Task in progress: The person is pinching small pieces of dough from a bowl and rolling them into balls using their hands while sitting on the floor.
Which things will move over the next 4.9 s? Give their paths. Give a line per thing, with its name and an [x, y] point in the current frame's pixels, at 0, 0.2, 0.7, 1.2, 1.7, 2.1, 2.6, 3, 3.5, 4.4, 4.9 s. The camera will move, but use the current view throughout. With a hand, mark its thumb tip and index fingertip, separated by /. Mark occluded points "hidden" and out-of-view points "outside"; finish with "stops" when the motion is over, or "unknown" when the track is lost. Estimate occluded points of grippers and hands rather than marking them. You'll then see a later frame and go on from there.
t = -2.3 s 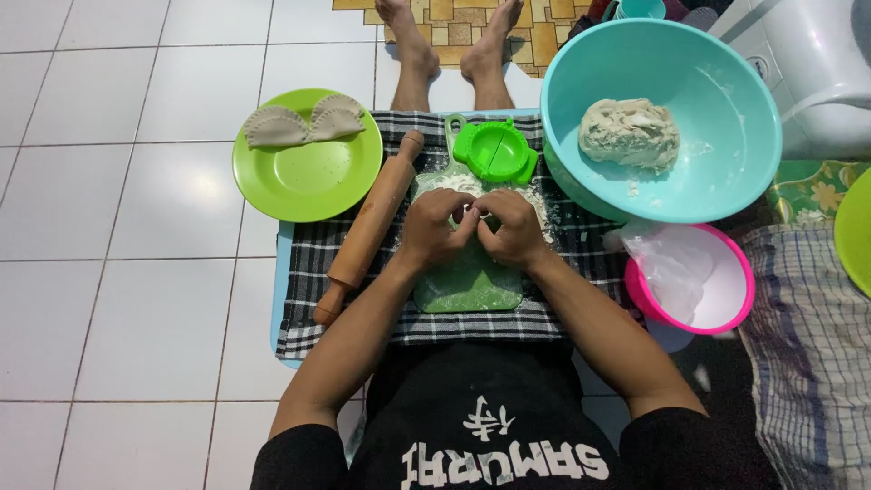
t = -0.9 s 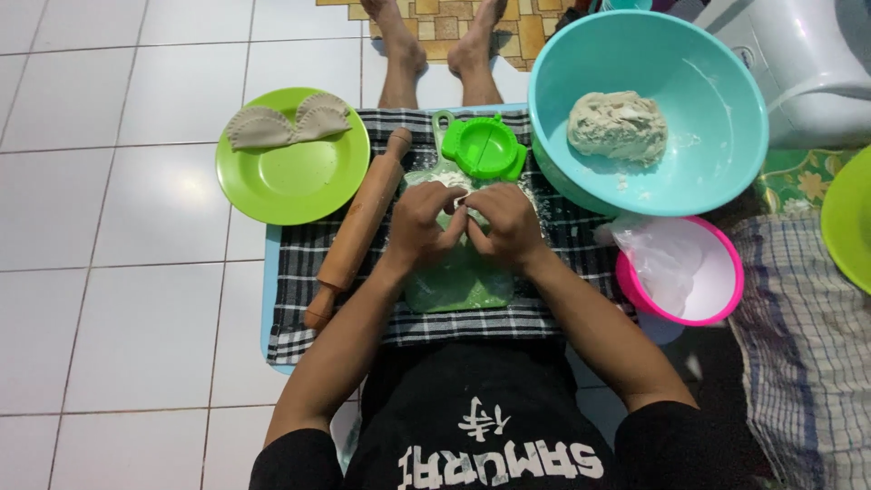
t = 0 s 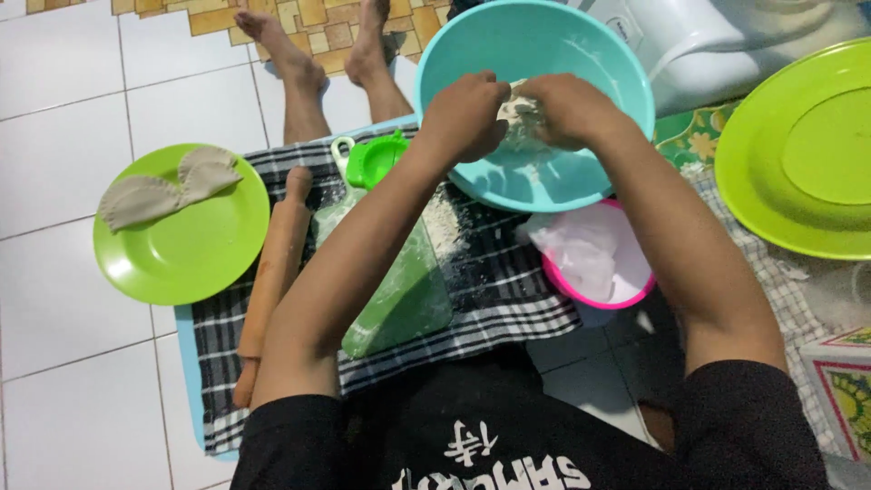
left hand: [494, 124]/[497, 104] [498, 119]/[498, 115] [494, 116]/[494, 114] [498, 36]/[527, 76] [501, 36]/[525, 67] [463, 38]/[479, 84] [481, 41]/[499, 87] [478, 66]/[489, 56] [478, 51]/[498, 73] [464, 49]/[489, 62] [489, 81]/[491, 64]
right hand: [547, 132]/[521, 102] [537, 130]/[524, 116] [536, 118]/[527, 118] [520, 87]/[517, 75] [507, 95]/[508, 89] [521, 97]/[512, 78] [524, 129]/[512, 122] [546, 90]/[535, 86] [508, 97]/[486, 88] [528, 91]/[517, 83] [514, 126]/[518, 126]

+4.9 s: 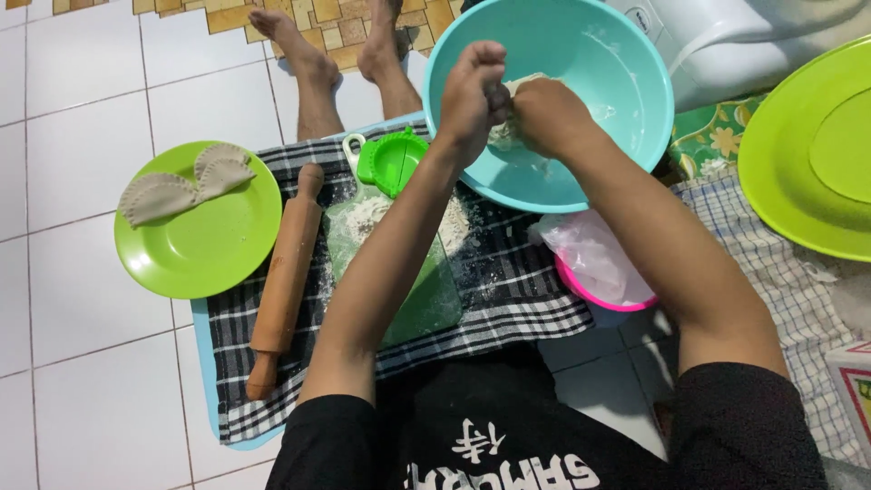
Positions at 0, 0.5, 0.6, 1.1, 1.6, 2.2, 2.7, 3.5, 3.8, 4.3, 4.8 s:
small piece of dough: hidden hidden hidden hidden hidden [510, 93] [494, 92] [483, 97] [465, 95] [369, 169] [361, 207]
left hand: [498, 73]/[499, 56] [505, 53]/[519, 55] [504, 53]/[514, 55] [493, 54]/[518, 72] [501, 67]/[508, 68] [516, 38]/[527, 73] [493, 60]/[506, 46] [480, 77]/[500, 47] [458, 49]/[476, 48] [323, 128]/[379, 128] [329, 195]/[353, 196]
right hand: [524, 119]/[529, 119] [517, 111]/[517, 114] [522, 106]/[526, 107] [497, 97]/[497, 97] [548, 96]/[542, 73] [562, 105]/[546, 90] [538, 93]/[524, 90] [506, 57]/[510, 54] [485, 79]/[469, 73] [349, 203]/[345, 128] [371, 189]/[368, 222]

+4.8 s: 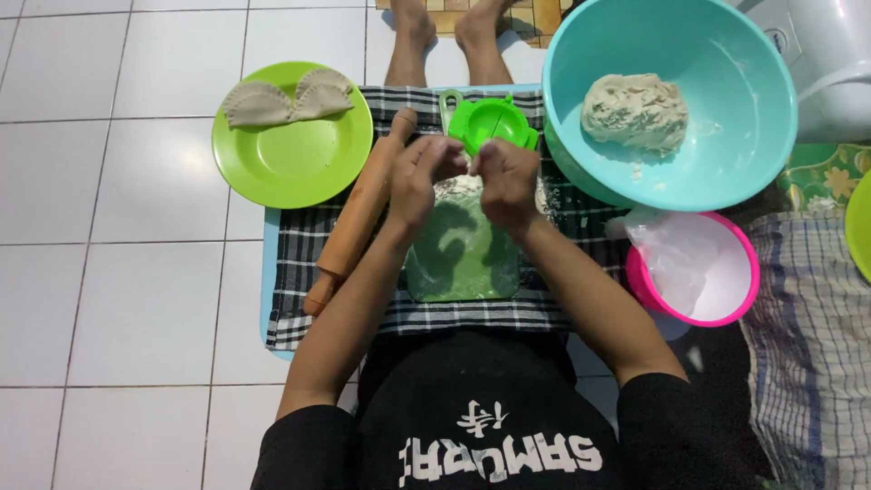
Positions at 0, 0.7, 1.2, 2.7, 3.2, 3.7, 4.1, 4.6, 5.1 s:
small piece of dough: [463, 158] [421, 158] hidden [448, 162] [446, 164] stops
left hand: [439, 139]/[457, 146] [445, 147]/[442, 131] [423, 136]/[434, 129] [439, 142]/[451, 141] [466, 158]/[473, 156] [464, 158]/[465, 158] [418, 141]/[427, 117] [411, 120]/[432, 179] [463, 170]/[452, 161]
right hand: [482, 141]/[468, 172] [476, 165]/[475, 153] [462, 212]/[496, 172] [433, 195]/[449, 145] [444, 178]/[456, 154] [444, 179]/[459, 147] [461, 168]/[461, 166] [463, 160]/[468, 166] [444, 182]/[452, 144]

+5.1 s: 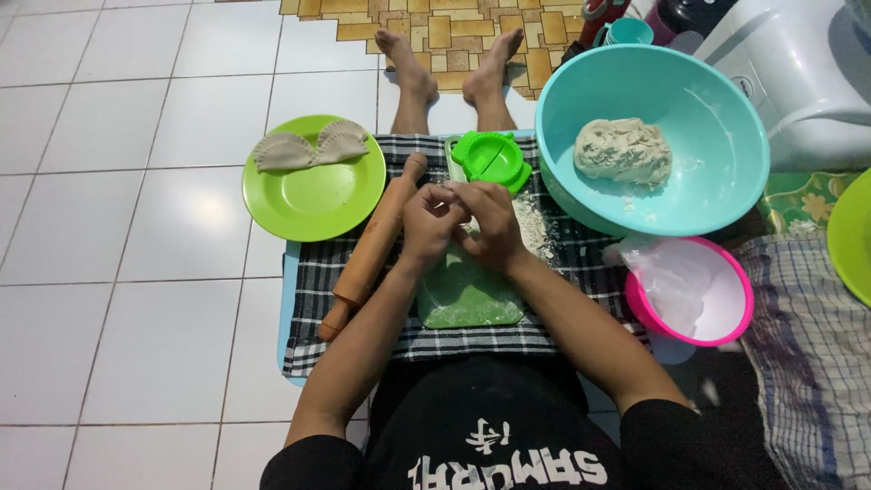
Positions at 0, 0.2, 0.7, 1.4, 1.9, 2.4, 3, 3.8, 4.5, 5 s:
left hand: [462, 207]/[452, 198] [466, 206]/[459, 198] [454, 194]/[452, 192] [467, 202]/[470, 192] [458, 192]/[465, 195] [449, 186]/[460, 180] [462, 194]/[466, 196] [468, 202]/[468, 198] [456, 194]/[465, 187] [455, 189]/[460, 182]
right hand: [445, 218]/[450, 183] [462, 203]/[456, 181] [459, 217]/[467, 221] [452, 207]/[461, 190] [452, 207]/[457, 193] [453, 208]/[459, 180] [448, 206]/[455, 186] [451, 204]/[457, 188] [451, 208]/[461, 187] [451, 214]/[460, 189]

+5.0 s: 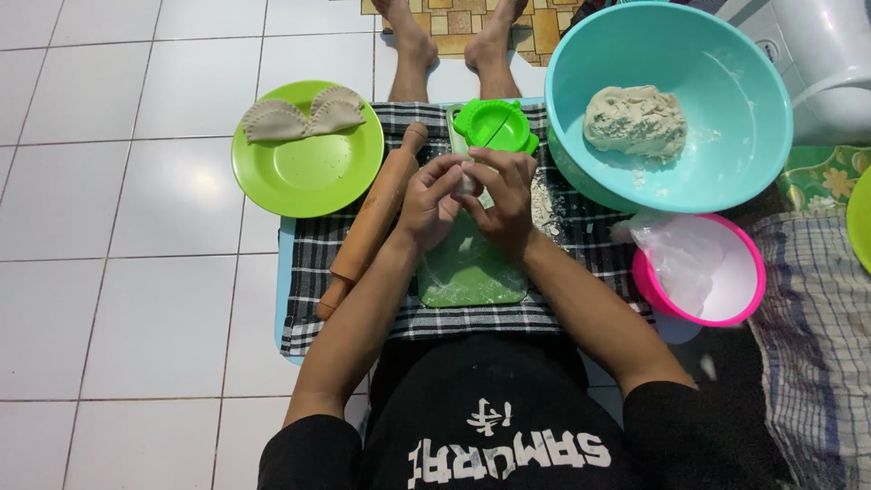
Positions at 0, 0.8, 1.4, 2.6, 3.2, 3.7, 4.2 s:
left hand: [459, 167]/[464, 160] [465, 178]/[475, 180] [467, 171]/[470, 166] [473, 174]/[478, 170] [459, 168]/[468, 164] [479, 184]/[470, 174] [469, 178]/[466, 171]

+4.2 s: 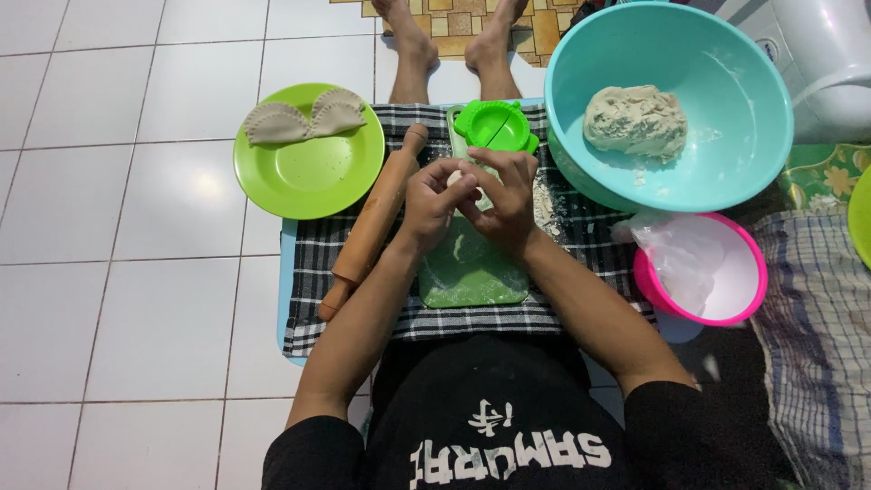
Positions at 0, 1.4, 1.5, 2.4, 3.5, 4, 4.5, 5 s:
small piece of dough: [457, 178] [464, 178] [465, 173] [471, 169] stops
right hand: [454, 183]/[460, 165] [451, 186]/[459, 161] [453, 180]/[465, 152] [473, 172]/[473, 157] [475, 169]/[473, 169] [475, 168]/[469, 184] [472, 175]/[468, 175] [477, 172]/[475, 154]

